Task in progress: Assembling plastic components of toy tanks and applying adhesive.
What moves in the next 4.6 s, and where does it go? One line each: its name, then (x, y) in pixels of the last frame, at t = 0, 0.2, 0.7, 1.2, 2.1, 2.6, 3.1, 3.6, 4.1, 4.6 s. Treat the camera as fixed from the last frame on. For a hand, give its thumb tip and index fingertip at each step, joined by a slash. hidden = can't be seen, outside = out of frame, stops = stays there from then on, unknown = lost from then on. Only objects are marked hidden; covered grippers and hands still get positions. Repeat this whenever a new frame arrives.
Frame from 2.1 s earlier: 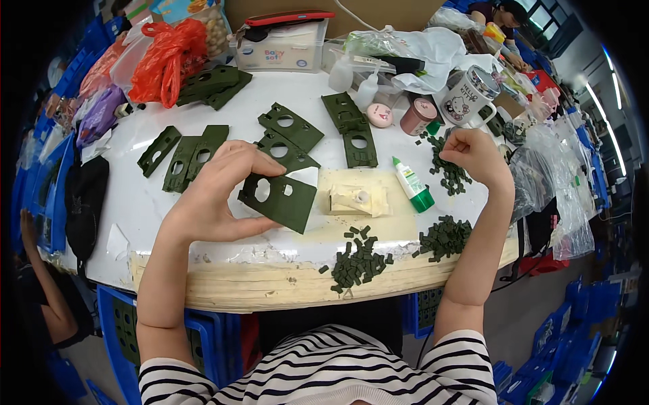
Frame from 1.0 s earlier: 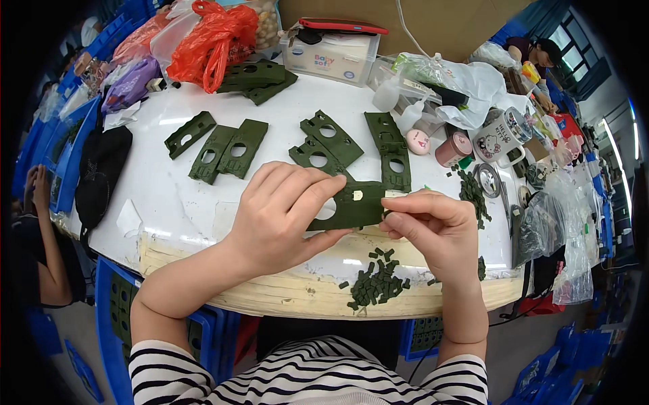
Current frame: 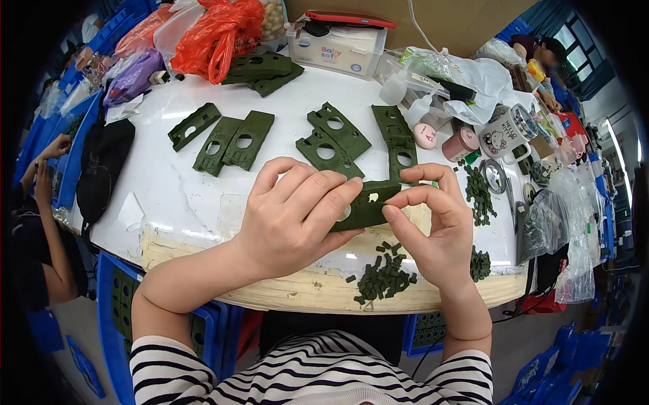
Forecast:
green plastic toy tank hull: (353, 207) (354, 208) (355, 211) (355, 212) (355, 214) (353, 210) (364, 179) (322, 148) (339, 169) (345, 182)
left hand: (348, 226)/(354, 183) (348, 227)/(357, 185) (346, 229)/(359, 190) (346, 231)/(361, 195) (349, 232)/(360, 195) (347, 237)/(354, 187) (348, 221)/(343, 131) (306, 138)/(335, 118) (328, 164)/(352, 140) (334, 176)/(357, 150)
right hand: (388, 215)/(393, 206) (384, 218)/(390, 210) (382, 216)/(389, 210) (384, 214)/(389, 209) (383, 213)/(397, 209) (384, 235)/(396, 183) (378, 228)/(409, 183) (360, 279)/(363, 271) (357, 281)/(353, 273) (389, 238)/(394, 236)

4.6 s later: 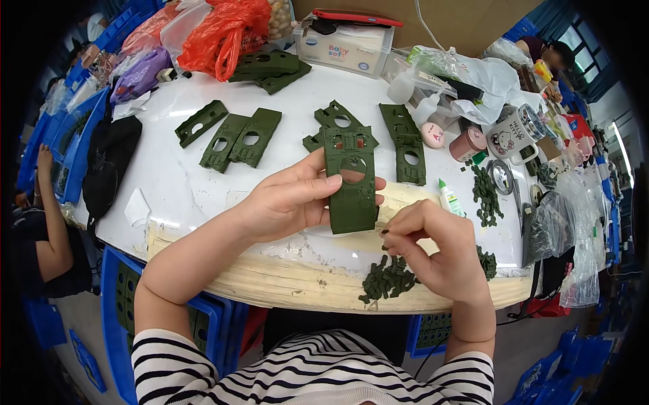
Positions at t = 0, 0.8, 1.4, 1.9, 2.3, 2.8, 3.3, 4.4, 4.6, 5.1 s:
green plastic toy tank hull: (351, 180) (363, 209) (368, 221) (376, 231) (375, 231) (376, 232) (375, 237) (353, 214) (349, 213) (350, 208)
small green rectangular plastic cover: (385, 233) (410, 195) (405, 208) (377, 217) (377, 216) (376, 216) hidden hidden hidden hidden
left hand: (340, 174)/(363, 148) (357, 214)/(372, 169) (366, 244)/(376, 166) (374, 257)/(383, 178) (374, 258)/(382, 179) (372, 260)/(383, 181) (368, 255)/(388, 179) (332, 186)/(360, 153) (322, 174)/(357, 152) (306, 147)/(360, 166)
right hand: (394, 237)/(399, 235) (417, 199)/(407, 181) (409, 212)/(409, 207) (379, 227)/(387, 224) (380, 224)/(388, 221) (379, 225)/(390, 222) (514, 249)/(495, 225) (493, 315)/(476, 285) (461, 309)/(457, 301) (455, 281)/(463, 280)

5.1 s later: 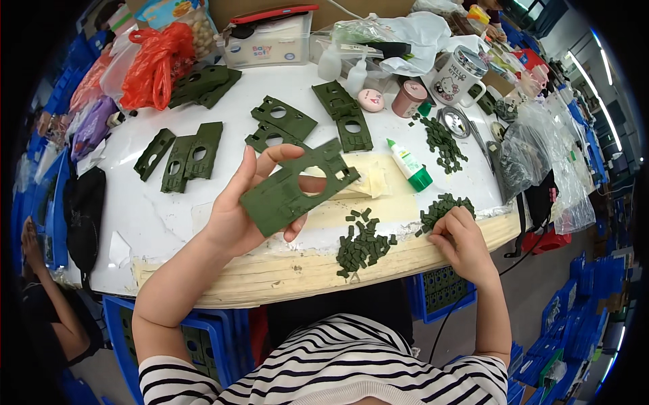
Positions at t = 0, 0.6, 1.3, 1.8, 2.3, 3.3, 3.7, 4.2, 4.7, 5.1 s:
green plastic toy tank hull: (299, 188) (278, 172) (271, 161) (276, 170) (276, 170) (273, 169) (273, 169) (265, 167) stops
small green rectangular plastic cover: (429, 234) (374, 175) (332, 173) (327, 186) (324, 190) (322, 187) (318, 187) (318, 185) (315, 183) hidden
left hand: (243, 144)/(298, 147) (242, 209)/(297, 140) (270, 166)/(292, 137) (293, 198)/(299, 144) (297, 198)/(299, 145) (295, 198)/(298, 143) (291, 202)/(294, 142) (282, 205)/(290, 138) (284, 202)/(292, 137) (284, 188)/(293, 133)
right hand: (435, 235)/(443, 231) (381, 176)/(376, 163) (341, 173)/(341, 169) (335, 191)/(338, 184) (334, 193)/(337, 187) (335, 187)/(335, 180) (333, 194)/(327, 182) (328, 208)/(323, 182) (330, 204)/(323, 186) (325, 210)/(328, 167)

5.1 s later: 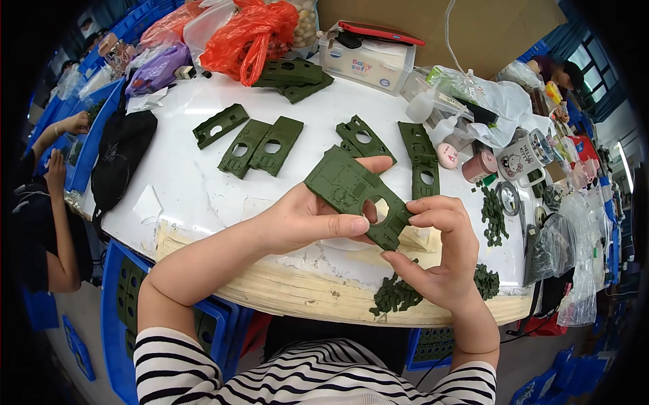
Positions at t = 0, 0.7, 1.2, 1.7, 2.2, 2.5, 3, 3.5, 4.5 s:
green plastic toy tank hull: (360, 197) (303, 176) (305, 173) (301, 175) (307, 168) stops
green plastic toy tank hull: (350, 152) (350, 152) (350, 152) (371, 160) (372, 197) (364, 213) (361, 197) (360, 194) (361, 216)
small green plastic hatch piece: hidden hidden hidden hidden hidden hidden (486, 209) (492, 177) (409, 214)
left hand: (367, 225)/(382, 168) (303, 182)/(309, 132) (292, 173)/(310, 128) (286, 171)/(307, 130) (351, 236)/(374, 155) (367, 250)/(387, 187) (364, 230)/(380, 172) (365, 227)/(378, 168) (365, 244)/(378, 188)
right hand: (389, 253)/(412, 219) (400, 226)/(417, 207) (364, 195)/(380, 166) (389, 188)/(403, 157) (387, 242)/(415, 206) (476, 223)/(484, 215) (488, 212)/(490, 208) (495, 183)/(495, 177) (415, 220)/(412, 210)

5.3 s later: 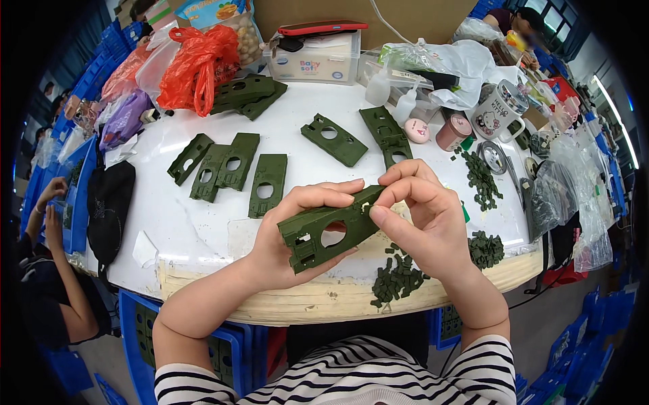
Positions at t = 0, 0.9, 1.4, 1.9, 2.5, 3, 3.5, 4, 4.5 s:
green plastic toy tank hull: (334, 228) (334, 230) (331, 222) (316, 193) (319, 194) (318, 195) (326, 193) (344, 227) (350, 239)
small green rectangular plastic cover: hidden hidden hidden hidden hidden hidden (393, 243) (396, 202) (367, 230)
left hand: (351, 252)/(348, 199) (352, 252)/(350, 205) (347, 248)/(343, 191) (336, 221)/(321, 161) (338, 228)/(326, 162) (337, 226)/(326, 160) (334, 222)/(331, 155) (342, 243)/(357, 188) (357, 265)/(369, 209)
right hand: (374, 218)/(376, 210) (372, 218)/(381, 212) (389, 205)/(405, 200) (386, 274)/(395, 266) (388, 264)/(387, 261) (388, 265)/(382, 259) (394, 246)/(389, 234) (393, 209)/(389, 194) (376, 230)/(370, 220)

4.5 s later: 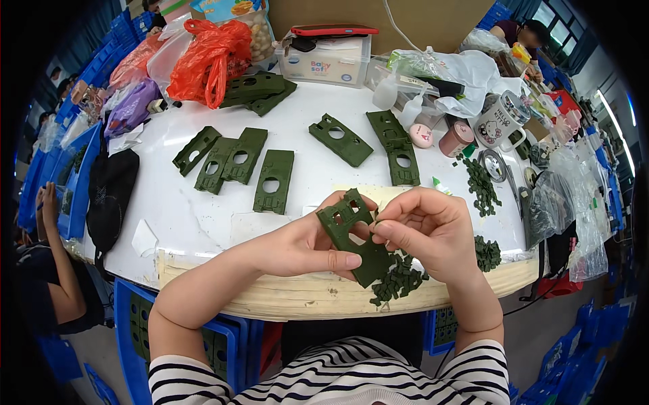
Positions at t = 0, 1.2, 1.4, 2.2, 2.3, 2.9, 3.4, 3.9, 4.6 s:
green plastic toy tank hull: (355, 236) (361, 241) (360, 241) (359, 240) (359, 241) (357, 259) (344, 241) (343, 210) (332, 204)
small green rectangular plastic cover: (372, 227) (352, 235) (350, 234) (349, 234) (349, 234) hidden hidden hidden hidden
left hand: (361, 261)/(374, 207) (363, 270)/(377, 208) (362, 270)/(375, 204) (362, 268)/(375, 209) (361, 272)/(376, 209) (352, 263)/(379, 234) (336, 190)/(363, 197) (344, 266)/(363, 176) (344, 230)/(356, 175)
right hand: (381, 227)/(376, 217) (361, 242)/(368, 236) (359, 242)/(367, 235) (359, 240)/(371, 235) (361, 239)/(373, 235) (381, 246)/(379, 198) (370, 272)/(381, 203) (352, 258)/(390, 190) (458, 258)/(465, 255)

